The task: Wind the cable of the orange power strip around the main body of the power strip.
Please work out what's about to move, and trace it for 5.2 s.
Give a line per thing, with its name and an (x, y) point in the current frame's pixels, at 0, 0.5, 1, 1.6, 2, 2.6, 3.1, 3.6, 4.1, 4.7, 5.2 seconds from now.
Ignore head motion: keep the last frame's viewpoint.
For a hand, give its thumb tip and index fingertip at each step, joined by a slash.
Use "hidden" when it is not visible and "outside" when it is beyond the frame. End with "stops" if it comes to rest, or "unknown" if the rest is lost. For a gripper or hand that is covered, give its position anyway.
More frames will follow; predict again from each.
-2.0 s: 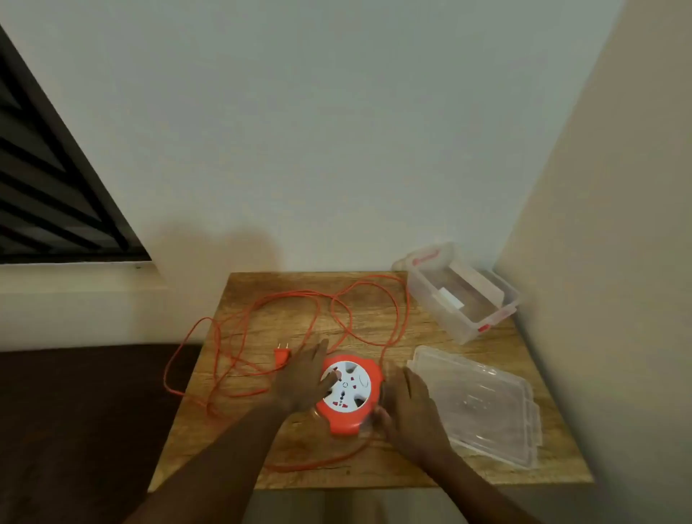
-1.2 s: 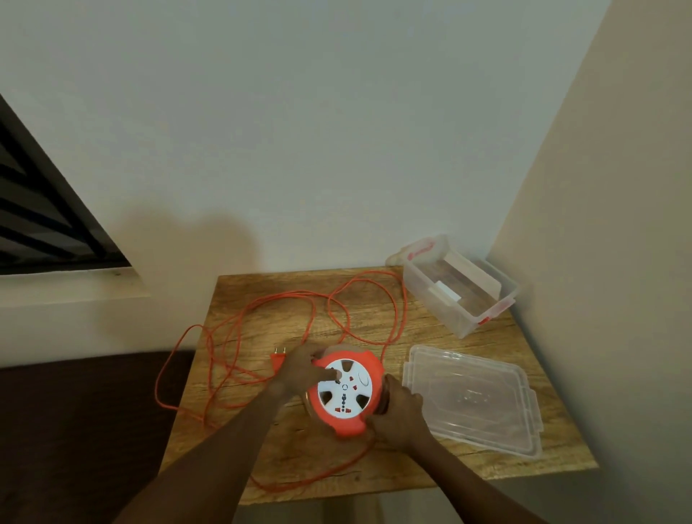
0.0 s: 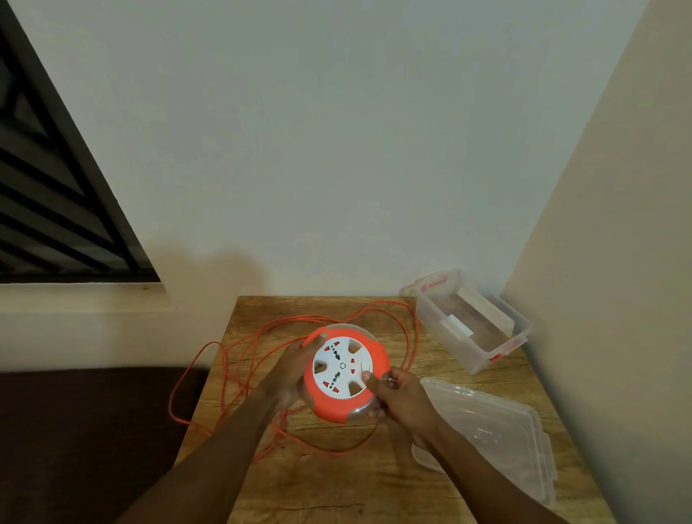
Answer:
orange and white power strip reel with cable: (345, 371) (346, 364) (339, 337) (367, 297) (354, 277) (343, 319) (340, 308) (340, 302) (339, 316) (335, 318) (335, 312)
left hand: (326, 338)/(335, 348) (335, 322)/(342, 333) (327, 296)/(336, 313) (352, 256)/(357, 263) (336, 240)/(342, 247) (331, 282)/(335, 300) (319, 273)/(330, 282) (327, 264)/(330, 280) (324, 277)/(330, 291) (332, 275)/(332, 291) (320, 277)/(325, 293)
right hand: (364, 375)/(367, 377) (366, 396)/(338, 383) (365, 357)/(332, 343) (378, 327)/(352, 293) (359, 299)/(339, 269) (349, 341)/(327, 305) (339, 324)/(320, 289) (322, 306)/(336, 276) (347, 337)/(326, 307) (342, 333)/(312, 307) (329, 314)/(334, 294)

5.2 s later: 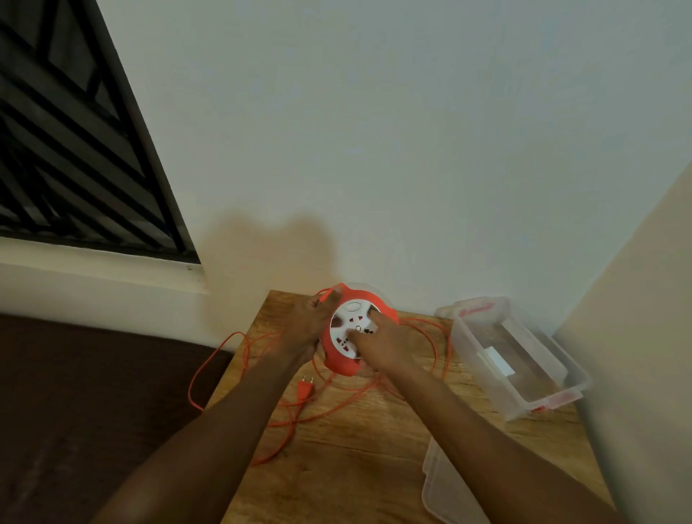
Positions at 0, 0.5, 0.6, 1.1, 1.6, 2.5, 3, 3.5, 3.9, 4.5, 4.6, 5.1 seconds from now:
orange and white power strip reel with cable: (357, 330) (351, 328) (351, 332) (351, 343) (359, 324) (360, 339) (370, 328) (368, 320) (362, 320) (360, 315) (362, 309) (359, 321)
left hand: (346, 289)/(350, 305) (338, 284)/(348, 297) (344, 283)/(350, 296) (357, 293)/(355, 309) (348, 282)/(355, 297) (363, 291)/(362, 307) (367, 283)/(367, 302) (356, 279)/(362, 292) (355, 274)/(359, 291) (349, 275)/(354, 289) (348, 269)/(353, 281) (351, 277)/(355, 291)
right hand: (350, 330)/(360, 308) (368, 350)/(351, 334) (362, 356)/(336, 344) (365, 361)/(335, 350) (349, 328)/(356, 290) (381, 362)/(345, 356) (360, 341)/(362, 335) (367, 302)/(381, 326) (387, 342)/(358, 339) (355, 328)/(337, 288) (348, 320)/(346, 278) (368, 337)/(357, 315)

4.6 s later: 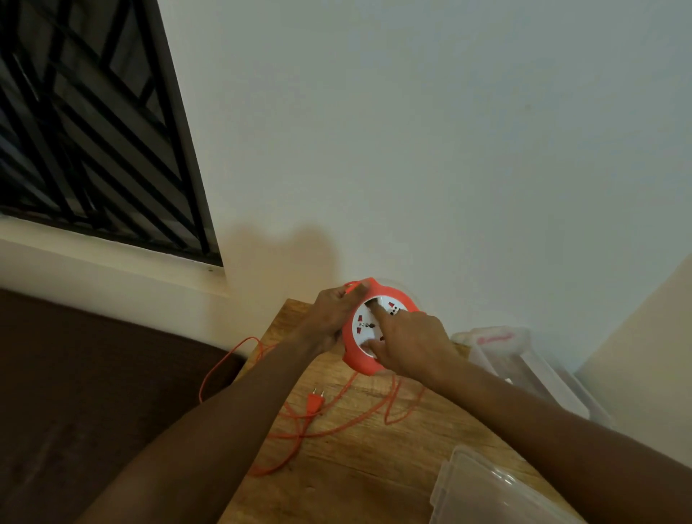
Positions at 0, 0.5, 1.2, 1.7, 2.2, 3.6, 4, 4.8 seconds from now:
orange and white power strip reel with cable: (382, 327) (378, 339) (375, 349) (394, 299) (382, 318) (376, 324) (374, 343) (385, 309)
left hand: (371, 287)/(374, 299) (373, 294)/(375, 309) (386, 300)/(383, 317) (371, 262)/(381, 274) (370, 272)/(376, 288) (367, 279)/(372, 295) (379, 294)/(381, 307) (370, 266)/(375, 281)
right hand: (367, 338)/(368, 295) (387, 357)/(376, 333) (398, 368)/(360, 358) (378, 311)/(387, 272) (400, 341)/(388, 338) (394, 339)/(382, 335) (399, 371)/(368, 367) (366, 319)/(373, 274)

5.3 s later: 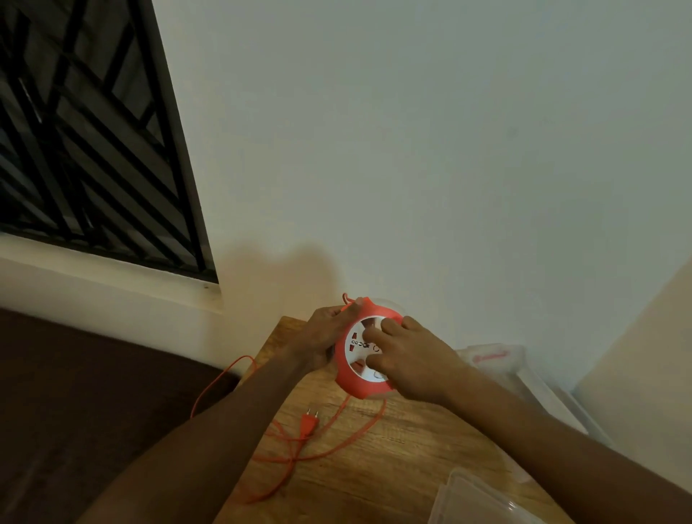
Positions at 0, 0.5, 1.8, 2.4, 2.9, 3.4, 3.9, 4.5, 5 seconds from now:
orange and white power strip reel with cable: (373, 349) (370, 363) (377, 355) (378, 352) (377, 332) (384, 345) (389, 344) (387, 343) (383, 344)
left hand: (367, 301)/(370, 315) (374, 314)/(374, 331) (373, 304)/(380, 316) (376, 304)/(380, 317) (359, 286)/(367, 300) (381, 295)/(385, 307) (386, 299)/(390, 314) (380, 294)/(383, 311) (380, 295)/(384, 311)
right hand: (405, 388)/(380, 365) (394, 392)/(355, 369) (406, 386)/(373, 370) (378, 375)/(363, 334) (376, 343)/(389, 310) (401, 377)/(375, 362) (370, 323)/(384, 300) (400, 362)/(386, 350) (410, 383)/(374, 358)

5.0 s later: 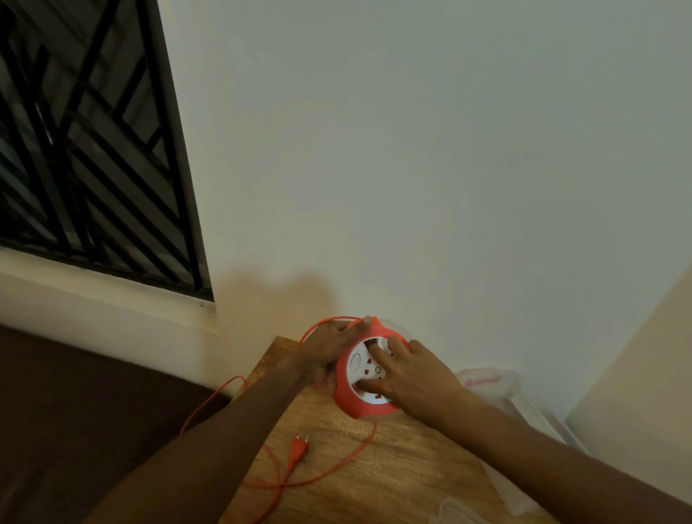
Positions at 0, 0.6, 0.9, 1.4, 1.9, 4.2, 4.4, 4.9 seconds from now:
orange and white power strip reel with cable: (374, 368) (376, 382) (388, 347) (383, 344) (373, 354) (374, 357) (376, 344) (377, 340)
left hand: (371, 319)/(376, 335) (376, 330)/(383, 346) (367, 303)/(375, 315) (360, 301)/(367, 312) (359, 305)/(365, 321) (369, 308)/(373, 321) (363, 297)/(370, 308) (359, 296)/(367, 305)
right hand: (401, 409)/(365, 383) (403, 415)/(361, 384) (366, 354)/(376, 311) (376, 338)/(394, 337) (376, 384)/(357, 370) (380, 383)/(363, 351) (371, 357)/(354, 313) (371, 353)/(369, 311)

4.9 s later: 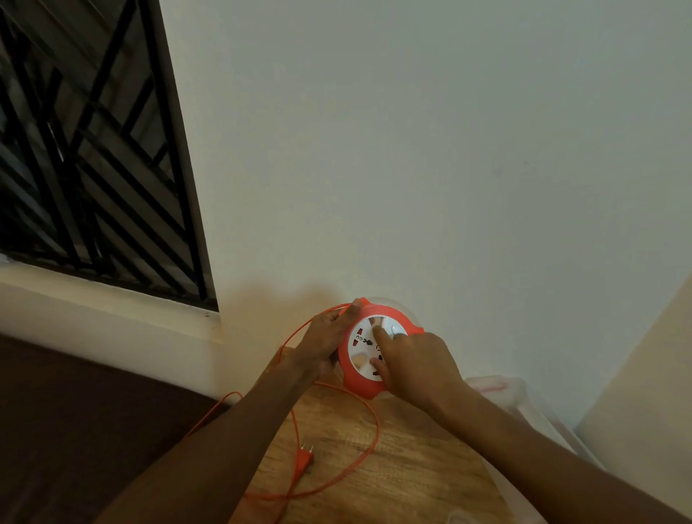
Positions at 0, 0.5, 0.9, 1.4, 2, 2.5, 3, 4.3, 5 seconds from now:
orange and white power strip reel with cable: (378, 348) (375, 362) (380, 360) (377, 351) (371, 367) (373, 378) (380, 351) (378, 352) (380, 364)
left hand: (360, 304)/(369, 313) (365, 314)/(371, 327) (365, 313)/(372, 324) (355, 308)/(363, 318) (365, 318)/(368, 334) (378, 325)/(379, 340) (367, 304)/(374, 318) (361, 307)/(367, 321) (371, 312)/(377, 328)
right hand: (373, 361)/(371, 318) (390, 388)/(352, 360) (377, 379)/(356, 336) (377, 369)/(380, 326) (409, 397)/(388, 385) (406, 409)/(372, 394) (367, 372)/(368, 323) (366, 348)/(384, 318) (392, 405)/(358, 388)

